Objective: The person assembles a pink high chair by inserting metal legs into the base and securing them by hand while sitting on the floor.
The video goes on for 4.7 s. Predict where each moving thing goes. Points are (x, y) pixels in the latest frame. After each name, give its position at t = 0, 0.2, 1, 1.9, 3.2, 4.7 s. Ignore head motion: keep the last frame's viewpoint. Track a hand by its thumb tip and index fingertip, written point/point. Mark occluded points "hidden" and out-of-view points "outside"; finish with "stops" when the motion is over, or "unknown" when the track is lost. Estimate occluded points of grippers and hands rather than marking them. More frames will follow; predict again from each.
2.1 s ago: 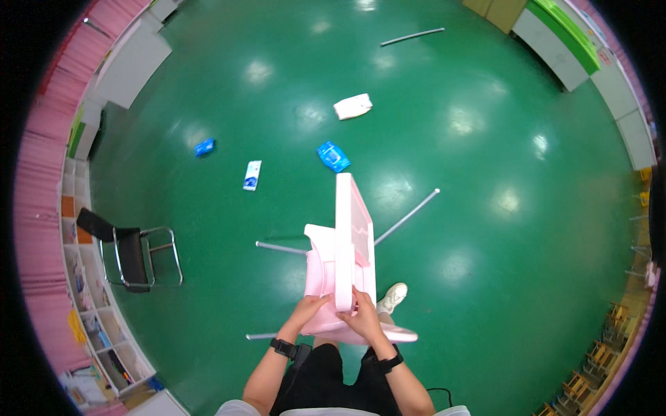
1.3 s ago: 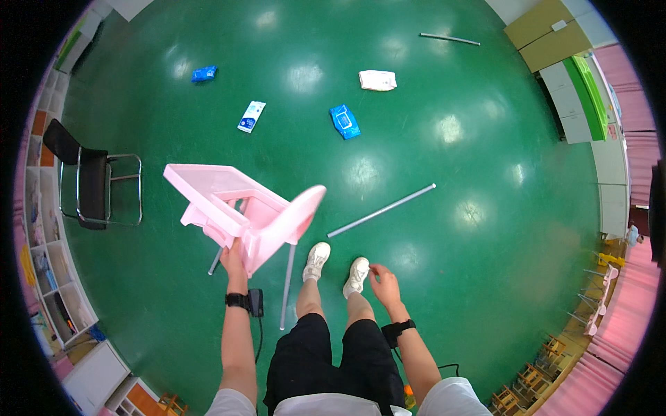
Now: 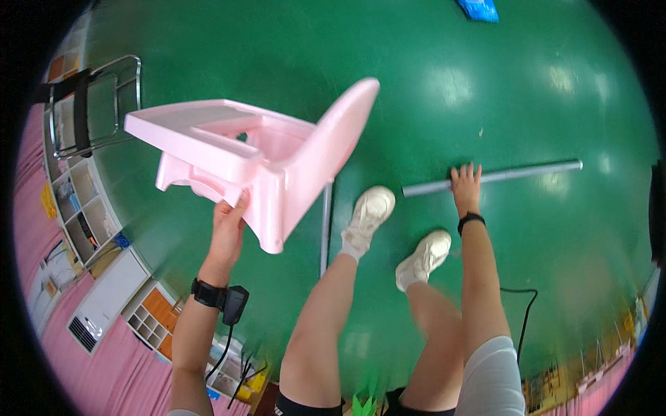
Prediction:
pink high chair: (265, 166) (265, 160) (255, 157) (255, 157) (255, 157) (283, 160)
gray metal chair leg: (495, 176) (500, 191) (505, 408) outside outside (303, 350)
left hand: (244, 192)/(254, 189) (255, 186)/(264, 186) (295, 395)/(299, 372) (217, 349)/(214, 341) (191, 362)/(173, 337) (260, 163)/(267, 102)
right hand: (454, 183)/(455, 168) (451, 203)/(456, 196) (515, 389)/(499, 374) (230, 400)/(266, 385) (193, 369)/(208, 365) (303, 267)/(297, 289)

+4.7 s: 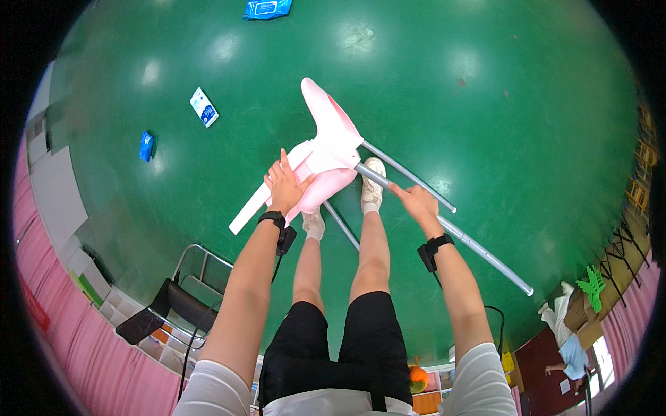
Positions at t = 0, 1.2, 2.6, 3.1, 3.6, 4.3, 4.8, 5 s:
gray metal chair leg: (447, 225) (431, 221) stops
right hand: (392, 188)/(410, 208) (365, 164)/(379, 188) (368, 167)/(373, 184) (367, 166)/(374, 184) (367, 166)/(373, 183) (367, 163)/(371, 182) (368, 165)/(372, 183) (368, 160)/(369, 182)

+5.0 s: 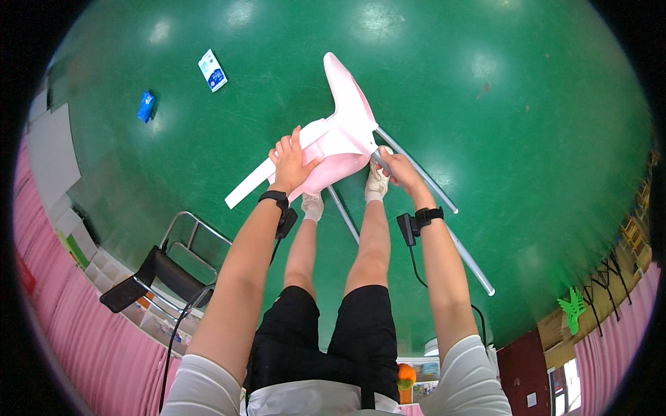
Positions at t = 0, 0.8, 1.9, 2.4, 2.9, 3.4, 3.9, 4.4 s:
pink high chair: (336, 144) (337, 140) (314, 148) stops
gray metal chair leg: (441, 220) (441, 219) (451, 245) stops
left hand: (321, 161)/(297, 128) (321, 161)/(297, 128) (295, 186)/(293, 178) (220, 197)/(219, 197) (350, 236)/(337, 228) (431, 240)/(417, 235) (541, 235)/(526, 224) (581, 255)/(572, 244)
right hand: (382, 148)/(379, 170) (390, 139)/(379, 172) (416, 290)/(415, 286) (409, 326)/(408, 323) (470, 359)/(476, 347) (472, 317)/(468, 315) (495, 318)/(495, 315) (578, 258)/(576, 257)

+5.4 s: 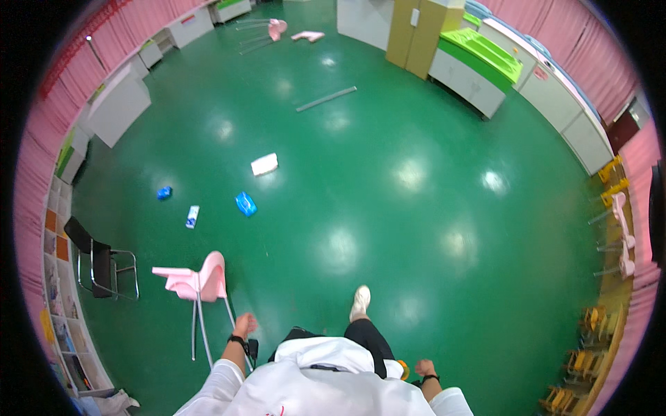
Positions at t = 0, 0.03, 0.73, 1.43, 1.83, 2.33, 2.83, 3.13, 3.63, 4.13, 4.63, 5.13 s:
gray metal chair leg: (326, 99) (326, 99) (326, 99) (326, 99) (326, 99) (326, 99) (326, 99) (332, 103) (328, 104) (335, 72) (314, 69) (293, 95)
left hand: (249, 313)/(253, 316) (251, 312)/(255, 315) (266, 246)/(269, 251) (272, 153)/(274, 161) (283, 166)/(282, 170) (272, 86)/(275, 91) (332, 116)/(337, 122) (334, 133)/(329, 136) (329, 133)/(325, 135) (340, 114)/(343, 118) (383, 112)/(384, 115) (393, 130)/(396, 131)
right hand: (419, 361)/(415, 363) (420, 355)/(416, 357) (432, 216)/(432, 219) (411, 132)/(413, 135) (358, 74)/(359, 77) (371, 69)/(375, 72) (349, 93)/(350, 94) (350, 103)/(348, 103) (344, 105)/(342, 104) (345, 76)/(345, 76) (313, 71)/(312, 71) (282, 93)/(279, 94)

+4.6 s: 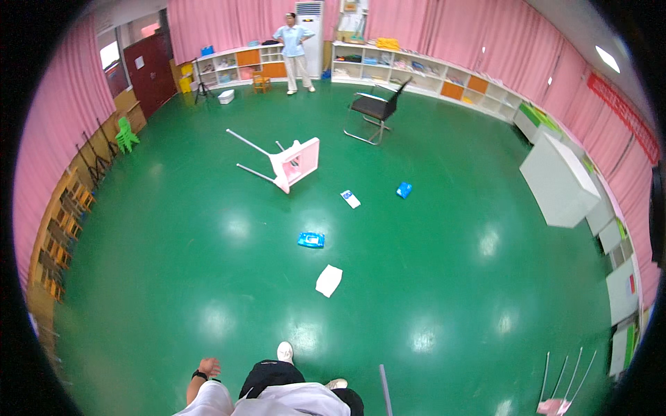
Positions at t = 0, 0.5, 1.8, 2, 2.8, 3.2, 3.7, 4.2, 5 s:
gray metal chair leg: (387, 400) (355, 337) (337, 246) (333, 221) (327, 155) (346, 141) (359, 126) (340, 108) (312, 106)
left hand: (214, 358)/(218, 362) (212, 360)/(212, 363) (204, 290)/(204, 294) (206, 248)/(205, 252) (289, 141)/(291, 140) (305, 135)/(301, 141) (324, 118)/(317, 124) (318, 108)/(313, 116) (305, 106)/(305, 110)
right hand: (388, 399)/(393, 400) (358, 320)/(366, 320) (329, 247)/(339, 248) (318, 219)/(327, 224) (319, 154)/(325, 164) (338, 143)/(346, 152) (352, 129)/(358, 138) (339, 113)/(340, 117) (308, 109)/(311, 113)

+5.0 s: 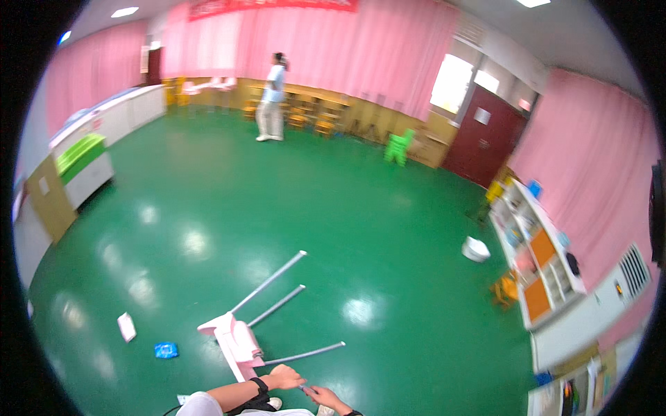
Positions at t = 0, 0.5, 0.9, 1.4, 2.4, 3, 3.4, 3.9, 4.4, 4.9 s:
gray metal chair leg: (325, 400) (356, 377) (335, 351) (323, 337) (305, 352) (309, 354) (309, 346) (305, 338) (304, 349) (303, 352)
left hand: (304, 384)/(302, 383) (298, 373)/(288, 382) (273, 361)/(271, 365) (259, 394)/(254, 396) (262, 385)/(253, 389) stops
right hand: (308, 391)/(310, 396) (301, 380)/(309, 383) (292, 368)/(303, 367) (286, 354)/(297, 351) (284, 354)/(295, 353) (285, 358)/(294, 356) (284, 355)/(292, 352) (281, 353)/(289, 348) (276, 358)/(285, 355) (279, 358)/(284, 354)

